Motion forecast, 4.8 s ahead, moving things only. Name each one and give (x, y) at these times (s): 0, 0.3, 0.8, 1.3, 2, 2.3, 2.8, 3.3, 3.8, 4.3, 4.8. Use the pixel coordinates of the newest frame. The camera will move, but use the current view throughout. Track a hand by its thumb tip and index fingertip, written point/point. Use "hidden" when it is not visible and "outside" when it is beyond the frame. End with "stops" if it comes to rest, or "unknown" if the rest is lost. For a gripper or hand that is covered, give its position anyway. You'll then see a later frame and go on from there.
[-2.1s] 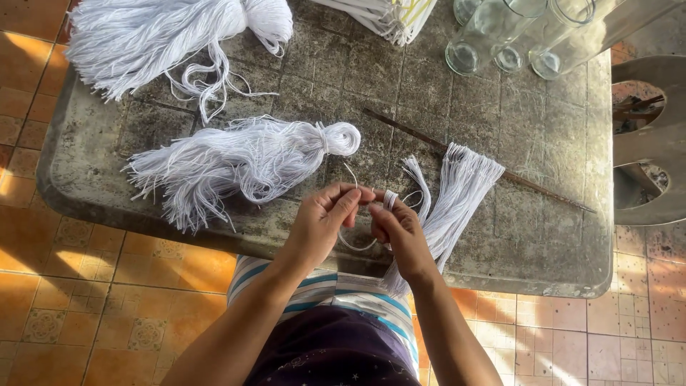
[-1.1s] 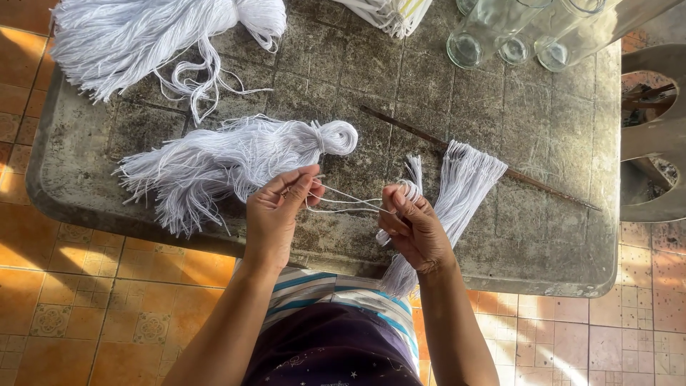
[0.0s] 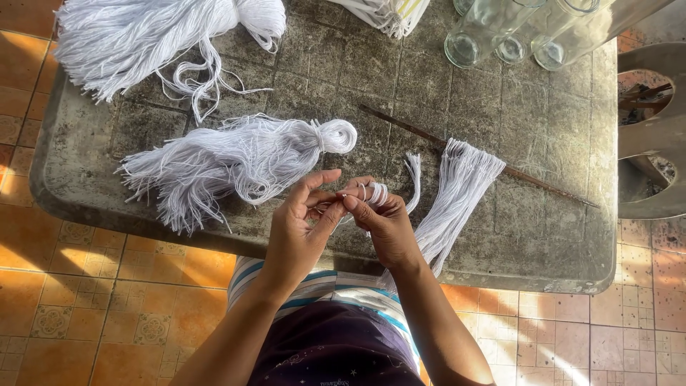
small bunch of white strings: (378, 194) (414, 182) (418, 185) (430, 193) (382, 189) (384, 173) (395, 190) (411, 181) (406, 184) (391, 187) (393, 194)
left hand: (343, 201)/(337, 169) (306, 201)/(309, 178) (266, 181)/(272, 170) (276, 184)/(273, 183) (324, 194)/(308, 196) (314, 236)/(326, 238) (333, 212)/(339, 206) (368, 204)/(356, 189) (360, 199)/(363, 191) (346, 194)/(351, 195) (344, 193)/(347, 196)
right hand: (347, 198)/(340, 191) (439, 152)/(433, 151) (439, 163)/(435, 167) (460, 166)/(455, 170) (328, 204)/(329, 181) (320, 185)/(323, 173) (340, 216)/(350, 205) (357, 188)/(364, 186) (372, 188)/(372, 191) (371, 184)/(362, 195) (358, 199)/(355, 193)

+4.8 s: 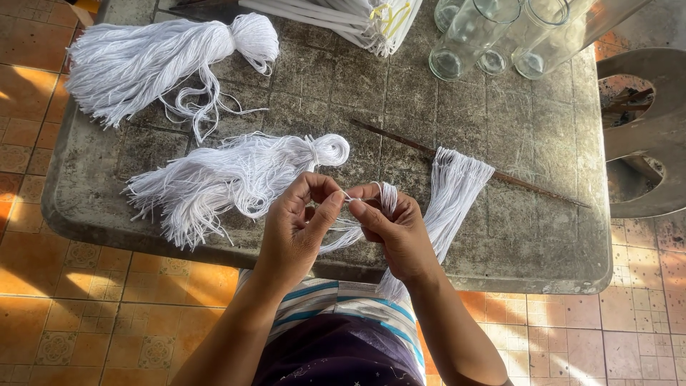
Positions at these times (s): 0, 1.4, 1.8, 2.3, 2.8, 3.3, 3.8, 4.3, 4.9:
small bunch of white strings: (386, 198) (379, 204) (398, 198) (406, 246) (416, 308) (383, 193) (373, 195) (373, 195) (379, 223)
left hand: (339, 200)/(342, 202) (328, 195)/(346, 183) (363, 234)/(369, 248) (322, 200)/(325, 218) (324, 202)/(328, 215) (315, 133)/(314, 133) (321, 137)/(317, 134) (319, 135)/(319, 131) (315, 134)/(315, 137)
right hand: (354, 205)/(350, 200) (374, 199)/(344, 213) (460, 156)/(393, 141) unknown

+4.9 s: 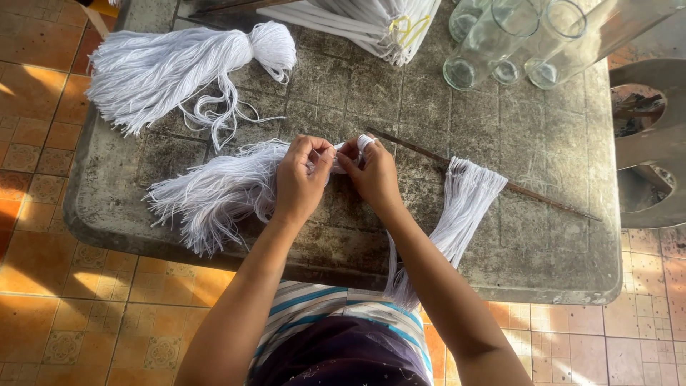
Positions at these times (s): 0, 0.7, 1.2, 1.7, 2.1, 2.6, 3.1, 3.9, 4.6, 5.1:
small bunch of white strings: (391, 238) (453, 225) (463, 225) (406, 212) (377, 208) (372, 215) (377, 209) (376, 230) (390, 225) (410, 214)
left hand: (331, 151)/(330, 154) (416, 210)/(417, 205) (354, 212)/(350, 226) (343, 269)/(337, 259) (342, 249)/(339, 249) (339, 224)/(335, 221) (335, 215)/(338, 214) (359, 225)/(364, 217) (360, 232)/(359, 221) (365, 241)/(366, 233)
right hand: (336, 159)/(344, 156) (494, 171)/(486, 176) (456, 199)/(466, 186) (375, 218)/(374, 218) (347, 221)/(346, 222) (345, 234)/(344, 229) (356, 226)/(352, 223) (359, 237)/(371, 248) (365, 220)/(363, 211) (394, 213)/(379, 202)

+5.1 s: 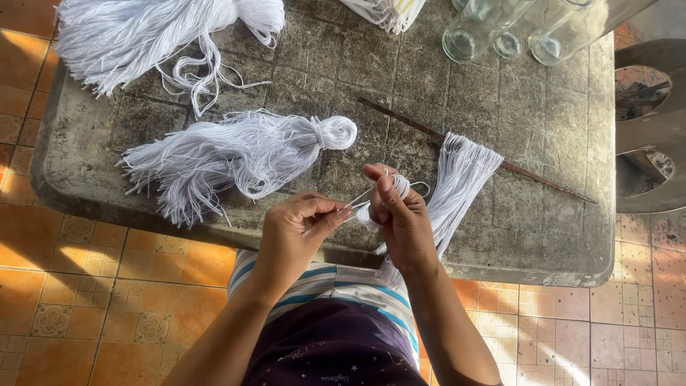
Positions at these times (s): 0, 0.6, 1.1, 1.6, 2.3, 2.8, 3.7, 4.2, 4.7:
small bunch of white strings: (398, 189) (413, 186) (389, 196) (383, 199) (378, 197) (383, 191) (448, 183) (395, 166) (426, 188)
left hand: (348, 213)/(348, 205) (331, 225)/(334, 216) (353, 228)/(330, 139) (346, 221)/(347, 158) (348, 203)/(343, 196) (352, 197)/(362, 183) (328, 171)/(325, 178) (342, 218)/(354, 216) (374, 220)/(373, 206)
right hand: (381, 186)/(366, 176) (392, 179)/(382, 166) (359, 206)/(349, 200) (355, 215)/(345, 203) (343, 207)/(343, 206) (346, 198)/(348, 203) (456, 165)/(436, 162) (344, 186)/(345, 173) (386, 214)/(390, 204)

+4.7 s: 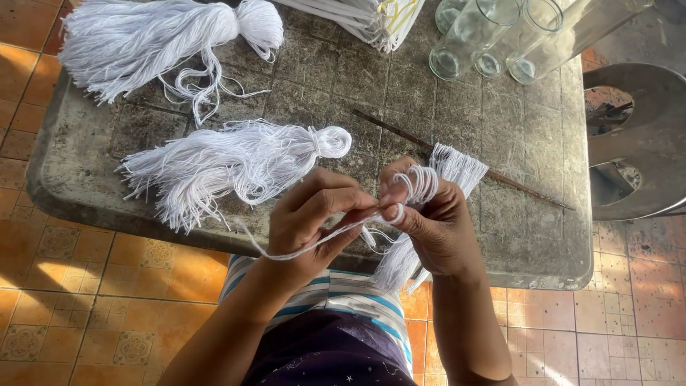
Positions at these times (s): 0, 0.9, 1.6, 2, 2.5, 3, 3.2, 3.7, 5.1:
small bunch of white strings: (419, 186) (404, 183) (389, 179) (387, 179) (376, 192) (378, 192) (381, 194) (389, 177) (525, 226)
left hand: (373, 215)/(372, 201) (362, 190)/(361, 189) (359, 188)/(366, 187) (361, 198)/(362, 200) (341, 187)/(349, 191) (327, 179)/(336, 185) (331, 177)/(339, 183) (342, 184)/(341, 187) (374, 188)/(370, 199)
right hand: (383, 211)/(386, 203) (373, 196)/(379, 195) (374, 191)/(372, 195) (374, 186)/(373, 191) (367, 195)/(359, 197) (363, 200)/(357, 199) (355, 201)/(354, 200) (357, 188)/(356, 186) (659, 226)/(647, 228)

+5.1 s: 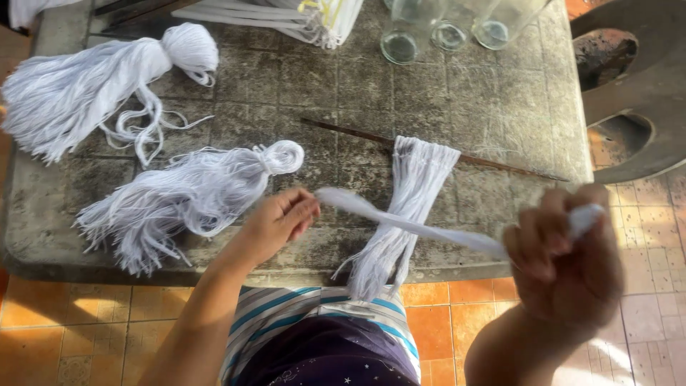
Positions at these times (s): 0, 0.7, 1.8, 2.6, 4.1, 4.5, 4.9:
thin wooden stick draped with white strings: (428, 149) (422, 159) (395, 190) (410, 138) stops
small bunch of white strings: (450, 235) (525, 241) (453, 198) hidden hidden hidden hidden
left hand: (314, 203)/(314, 214) (368, 166)/(363, 160) (356, 190)/(334, 179) (379, 136)/(378, 130) (290, 189)/(287, 191) unknown
right hand: (591, 221)/(575, 227) (560, 201)/(550, 208) (450, 201)/(452, 187) (374, 319)/(367, 326) unknown

